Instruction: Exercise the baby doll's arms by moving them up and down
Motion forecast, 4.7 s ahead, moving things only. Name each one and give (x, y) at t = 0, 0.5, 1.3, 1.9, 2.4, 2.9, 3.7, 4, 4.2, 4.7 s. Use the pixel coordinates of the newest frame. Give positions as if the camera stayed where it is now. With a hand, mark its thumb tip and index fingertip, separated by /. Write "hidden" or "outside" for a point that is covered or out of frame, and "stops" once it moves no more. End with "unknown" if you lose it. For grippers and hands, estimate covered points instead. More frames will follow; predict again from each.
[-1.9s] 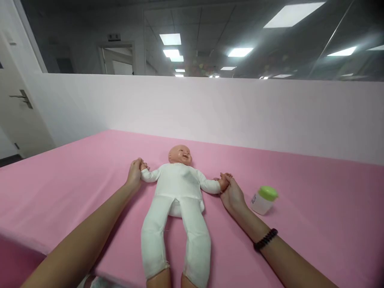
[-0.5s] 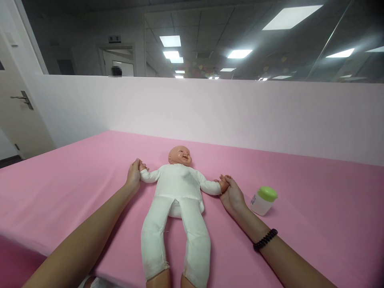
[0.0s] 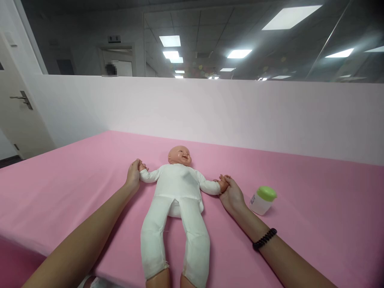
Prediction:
left hand: (141, 160)/(141, 164) (140, 162)/(140, 164) (141, 161)/(141, 164) (141, 161)/(141, 164) (140, 162)/(141, 164) (138, 162)/(140, 164) (139, 160)/(135, 162) (145, 159)/(143, 157) (150, 163)/(149, 155) (153, 170)/(153, 166)
right hand: (223, 177)/(226, 177) (224, 179)/(226, 177) (223, 178)/(226, 177) (224, 178)/(226, 177) (225, 180)/(226, 177) (225, 179)/(227, 178) (219, 173)/(226, 169) (219, 172)/(226, 168) (219, 172)/(222, 170) (211, 173)/(212, 169)

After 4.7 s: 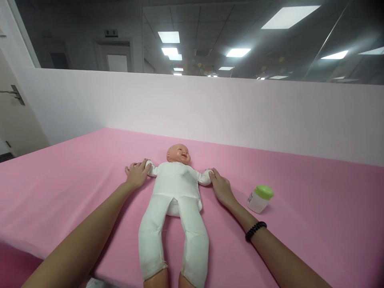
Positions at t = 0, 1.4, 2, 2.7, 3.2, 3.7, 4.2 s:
left hand: (151, 168)/(151, 164) (146, 183)/(152, 178) (153, 166)/(146, 158) (149, 163)/(149, 162) (148, 159)/(137, 150) (147, 180)/(154, 178) (153, 170)/(152, 160)
right hand: (210, 171)/(210, 167) (209, 194)/(206, 196) (209, 180)/(210, 170) unknown

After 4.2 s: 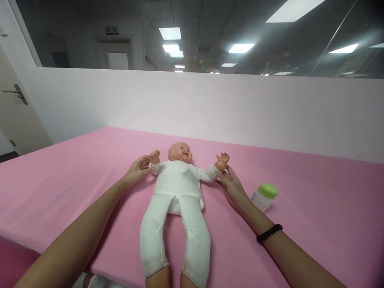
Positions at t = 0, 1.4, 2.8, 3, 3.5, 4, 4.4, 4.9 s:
left hand: (155, 168)/(154, 158) (151, 170)/(152, 161) (148, 160)/(150, 161) (149, 161)/(148, 159) (152, 164)/(150, 158) (150, 181)/(157, 179) (150, 159)/(142, 150) (150, 163)/(149, 159)
right hand: (218, 171)/(220, 161) (209, 190)/(206, 179) (216, 169)/(216, 170) (218, 168)/(217, 169) (212, 183)/(214, 171) (210, 199)/(206, 192) (216, 172)/(221, 159) (216, 168)/(212, 168)

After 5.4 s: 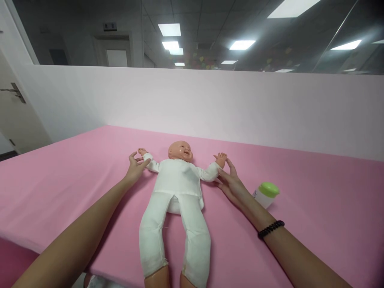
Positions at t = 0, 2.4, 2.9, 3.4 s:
baby doll in white onesie: (176, 192) (175, 191) (178, 192) (174, 210)
left hand: (149, 158)/(137, 152) (144, 191)/(137, 183) outside/(154, 265) outside
right hand: (218, 168)/(224, 157) (227, 169)/(223, 173) (219, 180)/(221, 172) (226, 175)/(228, 164)

